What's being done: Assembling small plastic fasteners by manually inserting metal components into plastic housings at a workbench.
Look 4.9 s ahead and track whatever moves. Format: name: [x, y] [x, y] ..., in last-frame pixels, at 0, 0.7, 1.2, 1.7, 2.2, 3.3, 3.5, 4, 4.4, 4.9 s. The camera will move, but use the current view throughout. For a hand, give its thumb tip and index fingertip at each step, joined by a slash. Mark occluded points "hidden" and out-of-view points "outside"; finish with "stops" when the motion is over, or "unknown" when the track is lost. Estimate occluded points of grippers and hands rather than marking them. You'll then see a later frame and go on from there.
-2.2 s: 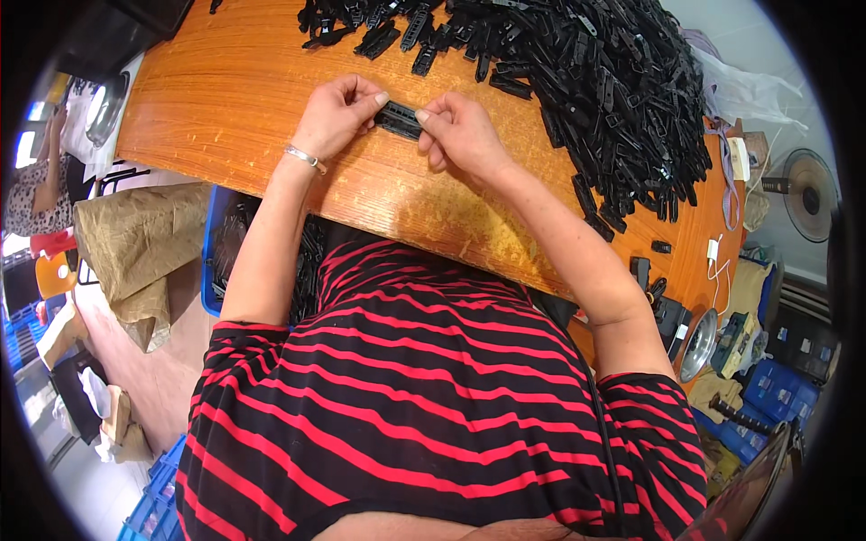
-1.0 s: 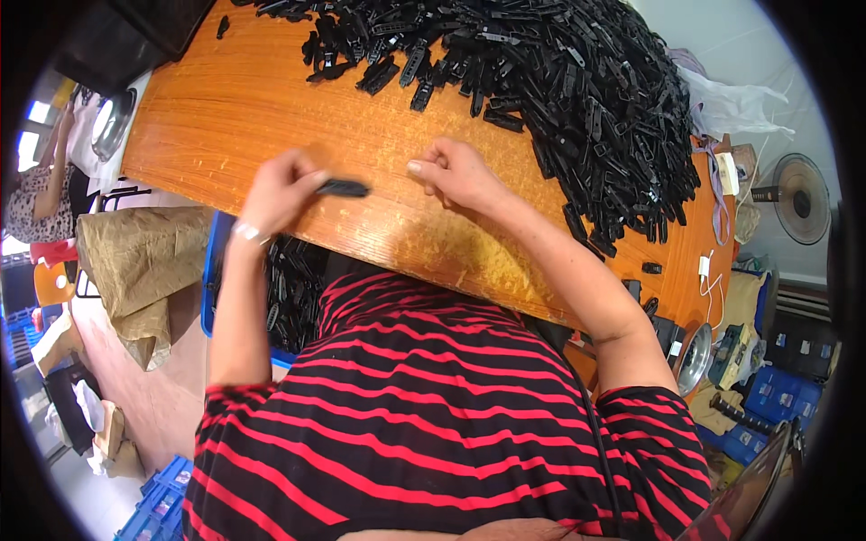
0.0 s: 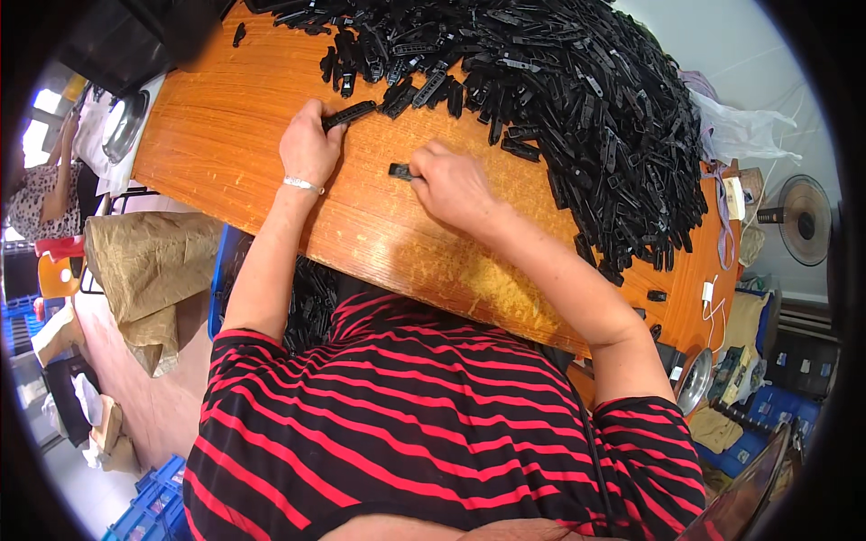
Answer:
black latch insert: [349, 115] [416, 140] [406, 159] [405, 165] [404, 171] hidden hidden hidden hidden hidden
black latch insert: hidden hidden hidden hidden hidden [392, 97] [397, 100] [373, 123] [401, 162] [404, 174]
black plastic housing: hidden hidden hidden hidden hidden hidden [470, 142] [400, 185] stops
left hand: [341, 122]/[327, 113] [415, 165]/[404, 146] [388, 145]/[386, 138] [395, 153]/[388, 153] [395, 163]/[385, 163] [390, 106]/[386, 89] [389, 106]/[384, 93] [358, 126]/[358, 112] [389, 156]/[392, 142] [393, 161]/[382, 164]
right hand: [420, 178]/[426, 174] [425, 146]/[421, 142] [416, 157]/[425, 162] [411, 163]/[429, 168] [412, 174]/[437, 173] [480, 141]/[488, 126] [473, 147]/[477, 134] [413, 170]/[416, 159] [421, 142]/[423, 146] [417, 167]/[427, 171]

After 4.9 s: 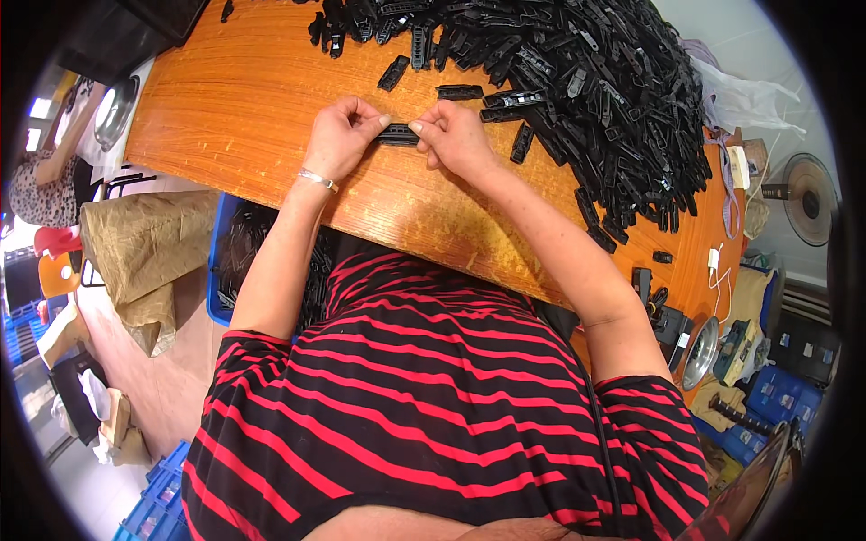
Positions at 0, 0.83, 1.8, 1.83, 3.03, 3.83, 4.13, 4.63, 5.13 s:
black latch insert: [398, 130] [363, 168] hidden hidden hidden hidden hidden hidden hidden
black plastic housing: [398, 141] [363, 173] hidden hidden hidden hidden hidden hidden hidden
black latch insert: [419, 47] [419, 47] [415, 43] [414, 43] [416, 125] [420, 125] [418, 128] [413, 139] [312, 192]
black plastic housing: [459, 92] [459, 92] [408, 131] [407, 131] [416, 135] [420, 133] [418, 133] [413, 146] [314, 198]
left hand: [386, 117]/[375, 121] [343, 157]/[327, 162] [413, 54]/[407, 36] [410, 54]/[405, 35] [404, 115]/[393, 117] [412, 119]/[392, 112] [416, 141]/[403, 129] [411, 156]/[400, 136] [304, 205]/[300, 196]
right hand: [411, 123]/[421, 126] [413, 149]/[431, 140] [418, 137]/[422, 131] [418, 135]/[423, 128] [423, 121]/[436, 125] [425, 129]/[444, 133] [432, 135]/[447, 122] [428, 154]/[427, 131] [397, 174]/[394, 143]

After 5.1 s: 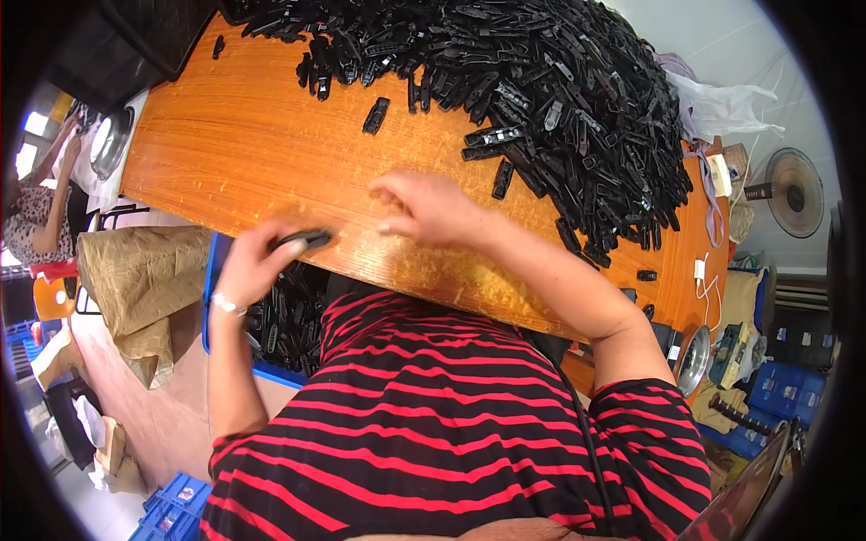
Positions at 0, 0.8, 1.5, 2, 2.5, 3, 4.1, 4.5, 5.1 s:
black latch insert: [376, 115] [383, 119] [376, 151] [389, 146] [386, 155] [385, 161] hidden hidden hidden
black plastic housing: hidden [410, 114] [387, 167] [387, 167] [387, 166] [387, 169] hidden hidden hidden
black plastic housing: hidden hidden hidden hidden hidden hidden [418, 122] [409, 140] [404, 150]
left hand: [296, 249]/[291, 240] [379, 130]/[373, 113] [359, 128]/[366, 125] [366, 134]/[366, 133] [373, 148]/[365, 150] [375, 156]/[364, 160] [237, 205]/[231, 200] [322, 78]/[305, 56] [335, 134]/[332, 114]
right hand: [382, 216]/[379, 186] [415, 102]/[412, 98] [401, 152]/[374, 131] [403, 137]/[400, 134] [391, 144]/[400, 143] [389, 155]/[404, 150] [436, 120]/[422, 101] [429, 135]/[406, 123] [417, 158]/[412, 143]

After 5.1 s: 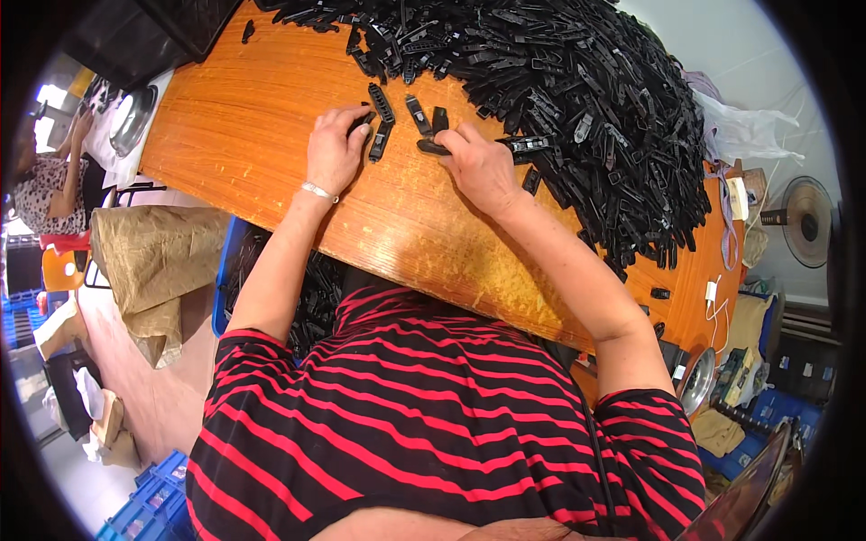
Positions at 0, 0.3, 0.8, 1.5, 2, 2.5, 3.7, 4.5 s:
black plastic housing: [434, 147] [422, 168] [412, 178] [418, 178] [418, 180] [416, 180] hidden hidden
black latch insert: [380, 141] [380, 141] [380, 141] [380, 141] [380, 141] [380, 141] [381, 144] [428, 183]
black latch insert: [361, 123] [348, 129] [376, 141] [421, 157] [418, 171] [416, 172] hidden hidden
black plastic housing: [530, 181] [530, 181] [530, 181] [530, 181] [530, 181] [530, 181] [456, 192] [418, 190]
left hand: [366, 125]/[364, 105] [355, 129]/[347, 113] [369, 150]/[361, 144] [407, 140]/[400, 134] [407, 160]/[399, 163] [403, 163]/[391, 163] [373, 157]/[360, 143] [405, 168]/[405, 170]
right hand: [447, 156]/[444, 141] [431, 183]/[436, 174] [424, 190]/[426, 184] [431, 148]/[435, 156] [425, 165]/[439, 171] [423, 171]/[440, 170] [457, 197]/[466, 181] [438, 164]/[445, 163]

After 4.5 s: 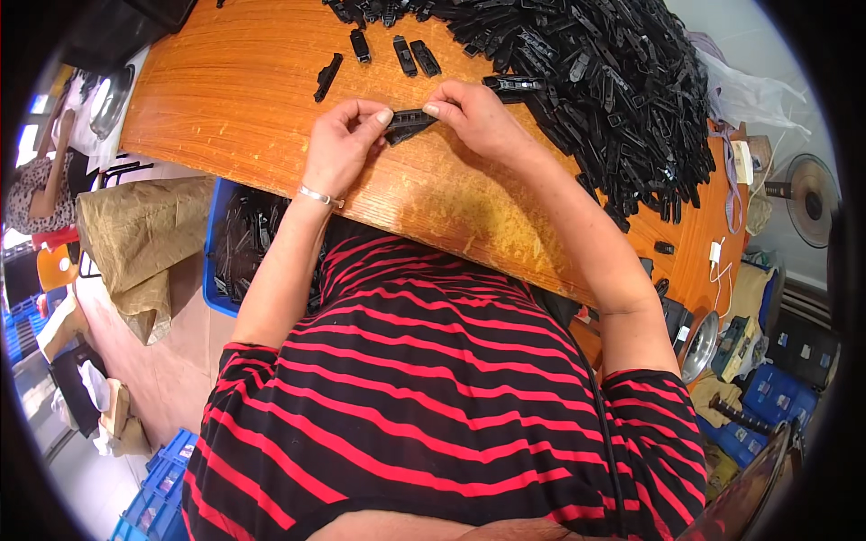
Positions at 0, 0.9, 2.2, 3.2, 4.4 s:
black latch insert: [327, 77] [327, 77] [321, 75] [390, 96] [406, 107]
black plastic housing: hidden hidden [430, 115] [400, 115] [409, 124]
left hand: [389, 112]/[389, 114] [393, 125]/[380, 133] [334, 87]/[317, 75] [379, 73]/[377, 73] [402, 100]/[386, 104]
right hand: [425, 106]/[432, 107] [420, 112]/[432, 119] [434, 130]/[446, 113] [411, 92]/[403, 91] [421, 120]/[441, 120]

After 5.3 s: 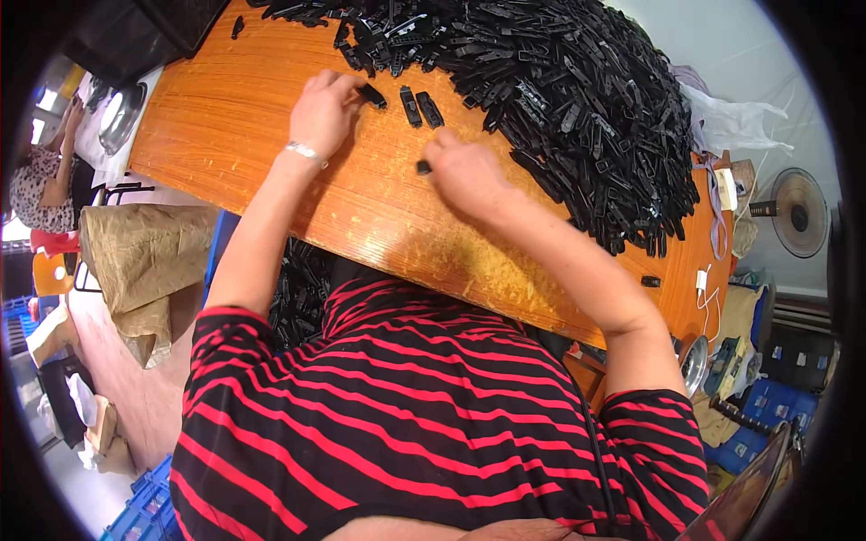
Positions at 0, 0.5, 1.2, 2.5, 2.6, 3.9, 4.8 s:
black latch insert: [369, 95] [374, 116] [407, 164] [337, 229] [315, 244] hidden hidden
black latch insert: [410, 107] [410, 107] [410, 107] [410, 107] [410, 107] [392, 137] [412, 147]
black plastic housing: [426, 166] [402, 175] [405, 174] [336, 233] [314, 249] hidden hidden
left hand: [356, 102]/[358, 83] [388, 120]/[365, 122] [395, 153]/[384, 157] [332, 204]/[318, 206] [304, 217]/[294, 219] [380, 141]/[375, 129] [399, 128]/[397, 121]
right hand: [432, 175]/[439, 164] [403, 160]/[414, 129] [420, 156]/[430, 161] [437, 170]/[454, 170] [450, 167]/[466, 165] [443, 150]/[451, 150] [421, 152]/[428, 154]

